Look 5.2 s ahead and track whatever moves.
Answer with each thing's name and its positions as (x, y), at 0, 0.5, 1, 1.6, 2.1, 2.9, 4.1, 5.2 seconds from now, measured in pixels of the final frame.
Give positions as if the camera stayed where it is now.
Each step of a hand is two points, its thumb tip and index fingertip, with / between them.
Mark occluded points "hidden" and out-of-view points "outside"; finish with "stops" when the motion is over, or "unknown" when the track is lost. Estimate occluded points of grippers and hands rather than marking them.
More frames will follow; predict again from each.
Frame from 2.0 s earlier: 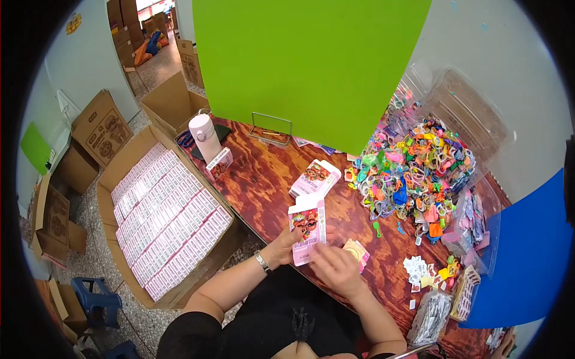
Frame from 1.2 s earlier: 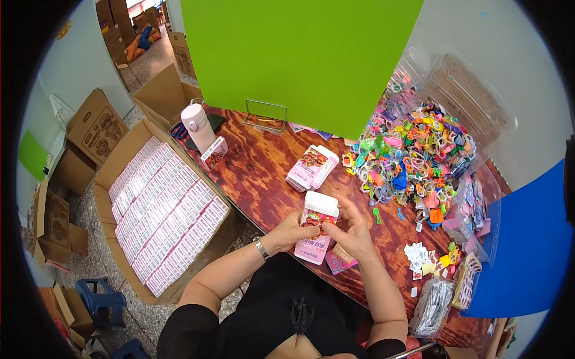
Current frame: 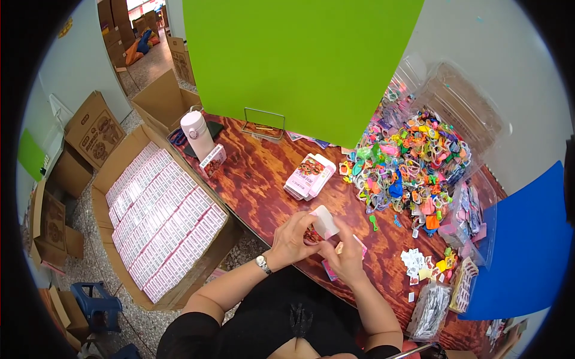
pink printed carton: (318, 228) (313, 230) (313, 232) (321, 227) (327, 233) (308, 241) (327, 238) (325, 247)
yellow picture card: hidden hidden hidden hidden hidden (379, 266) (380, 222) (373, 262)
left hand: (322, 243)/(315, 217) (320, 242)/(310, 211) (318, 241)/(303, 205) (326, 235)/(300, 198) (316, 251)/(304, 218) (317, 264)/(309, 222) (325, 251)/(328, 220) (323, 261)/(323, 228)
right hand: (323, 237)/(327, 223) (327, 232)/(326, 222) (325, 236)/(323, 226) (326, 238)/(325, 222) (329, 239)/(333, 218) (355, 255)/(367, 237) (346, 249)/(349, 236) (404, 280)/(415, 274)

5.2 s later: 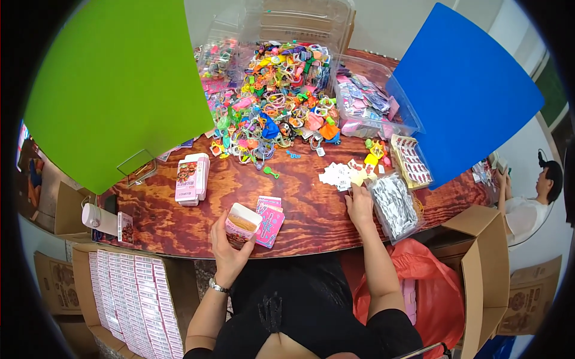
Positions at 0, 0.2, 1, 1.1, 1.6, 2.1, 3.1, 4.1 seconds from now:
pink printed carton: (241, 225) (236, 222) (233, 218) (231, 218) (240, 214) (247, 218) (245, 219) (236, 216)
small green plastic toy: (270, 171) (270, 171) (270, 171) (270, 171) (270, 171) (270, 171) (270, 171) (293, 156)
small white sticker: (320, 152) (320, 152) (324, 151) (322, 152) (357, 206) (360, 215) hidden hidden
left hand: (250, 237)/(225, 212) (248, 233)/(221, 208) (244, 231)/(216, 205) (240, 231)/(214, 204) (249, 227)/(223, 199) (257, 232)/(232, 202) (254, 232)/(230, 205) (249, 229)/(220, 208)
right hand: (347, 196)/(352, 184) (348, 194)/(352, 187) (323, 155)/(330, 155) (320, 156)/(329, 154) (357, 204)/(361, 201) (358, 217)/(367, 212) (251, 221)/(243, 208) (291, 156)/(294, 151)

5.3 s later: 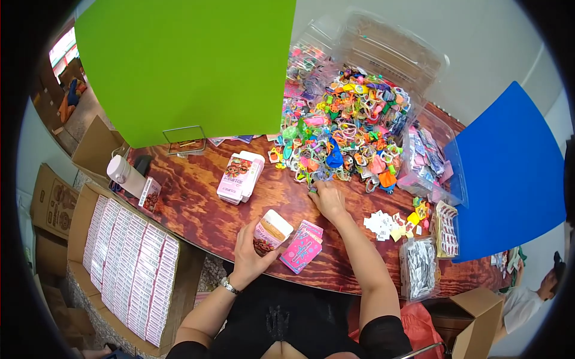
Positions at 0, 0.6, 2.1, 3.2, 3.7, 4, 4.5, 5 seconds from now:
pink printed carton: (270, 232) (278, 218) (268, 220) (266, 227) (273, 234) (283, 237) stops
yellow picture card: (272, 229) (281, 213) (272, 215) (270, 223) hidden hidden hidden hidden
gray-lavender hair tie: (321, 176) (323, 174) (291, 193) (319, 177) stops
hair tie with green charm: hidden (314, 206) hidden (321, 193) stops
left hand: (279, 249)/(258, 219) (287, 235)/(267, 206) (277, 233)/(258, 210) (283, 242)/(254, 207) (286, 250)/(264, 220) (291, 251)/(279, 227) (293, 250)/(276, 221) (289, 250)/(271, 214)
right hand: (311, 195)/(316, 186) (328, 176)/(327, 170) (297, 193)/(291, 184) (326, 189)/(325, 176) (285, 242)/(284, 232) (298, 237)/(299, 227) (296, 241)/(296, 231) (296, 240)/(292, 232)

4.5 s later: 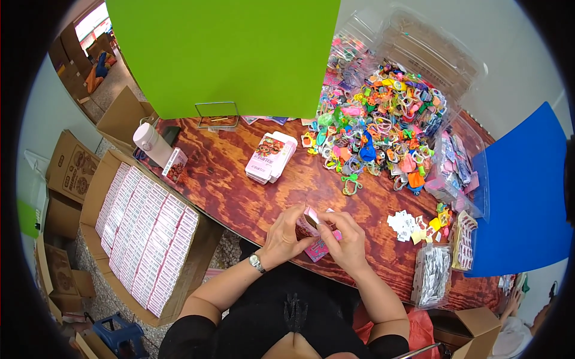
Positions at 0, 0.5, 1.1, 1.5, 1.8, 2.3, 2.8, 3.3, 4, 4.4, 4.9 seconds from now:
pink printed carton: (309, 223) (308, 222) (307, 221) (296, 218) (229, 181) (181, 162) (180, 163) (179, 170) stops
pink printed carton: (268, 156) (268, 156) (268, 156) (268, 156) (268, 156) (268, 155) (265, 159) (264, 185) (287, 209) (297, 215) (288, 218)
left hand: (314, 238)/(303, 205) (310, 237)/(299, 197) (307, 236)/(296, 197) (305, 237)/(289, 197) (232, 195)/(223, 171) (181, 169)/(175, 159) (188, 167)/(178, 154) (282, 196)/(270, 180) (297, 219)/(274, 185) (299, 228)/(293, 204) (297, 230)/(278, 190)
right hand: (321, 228)/(322, 218) (320, 228)/(318, 218) (318, 231)/(318, 222) (306, 225)/(303, 208) (289, 215)/(286, 192) (264, 180)/(267, 152) (272, 180)/(266, 167) (284, 232)/(272, 219) (296, 219)/(297, 206) (314, 208)/(310, 200) (302, 218)/(299, 209)

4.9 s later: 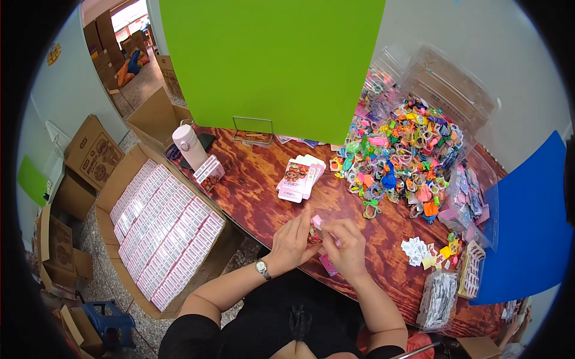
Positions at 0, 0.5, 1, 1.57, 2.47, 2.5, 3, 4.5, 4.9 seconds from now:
pink printed carton: (315, 230) (315, 231) (320, 241) (311, 234) (319, 229) (319, 229) (311, 234) (318, 228) (314, 228)
pink picture card: (331, 264) hidden hidden (344, 251) (344, 223) (348, 223) (327, 234) (319, 230) (314, 228)
left hand: (318, 245)/(308, 205) (316, 246)/(303, 207) (327, 262)/(317, 208) (319, 251)/(308, 215) (325, 247)/(311, 219) (324, 246)/(311, 220) (320, 248)/(306, 224) (317, 245)/(308, 216) (317, 246)/(305, 213)
right hand: (326, 233)/(325, 224) (323, 240)/(323, 226) (338, 236)/(338, 223) (356, 250)/(365, 247) (369, 233)/(373, 233) (371, 232)/(375, 232) (349, 238)/(351, 235) (353, 239)/(352, 230) (364, 213)/(374, 200)

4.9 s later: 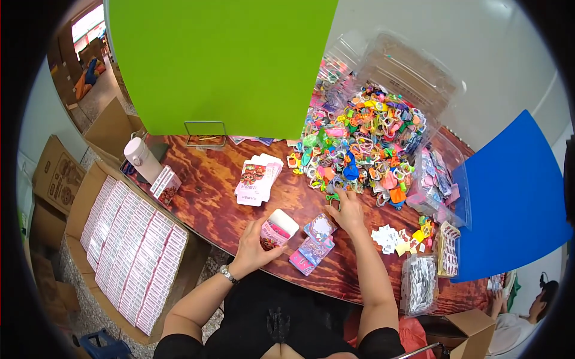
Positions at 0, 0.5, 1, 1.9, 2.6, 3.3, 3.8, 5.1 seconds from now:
pink printed carton: (278, 231) (280, 231) (280, 229) (290, 226) (283, 228) (285, 229) (288, 230) (295, 231)
small white sticker: hidden hidden hidden hidden hidden (382, 237) (385, 234) (298, 225)
left hand: (284, 247)/(267, 216) (286, 249)/(270, 217) (286, 248)/(271, 216) (295, 242)/(280, 209) (288, 244)/(276, 213) (292, 248)/(280, 213) (291, 246)/(281, 215) (298, 244)/(285, 214)
right hand: (329, 207)/(337, 192) (334, 211)/(340, 197) (342, 200)/(342, 194) (301, 224)/(300, 213) (397, 245)/(402, 238) (377, 241)/(382, 236) (380, 236)/(385, 233) (304, 232)/(306, 225)

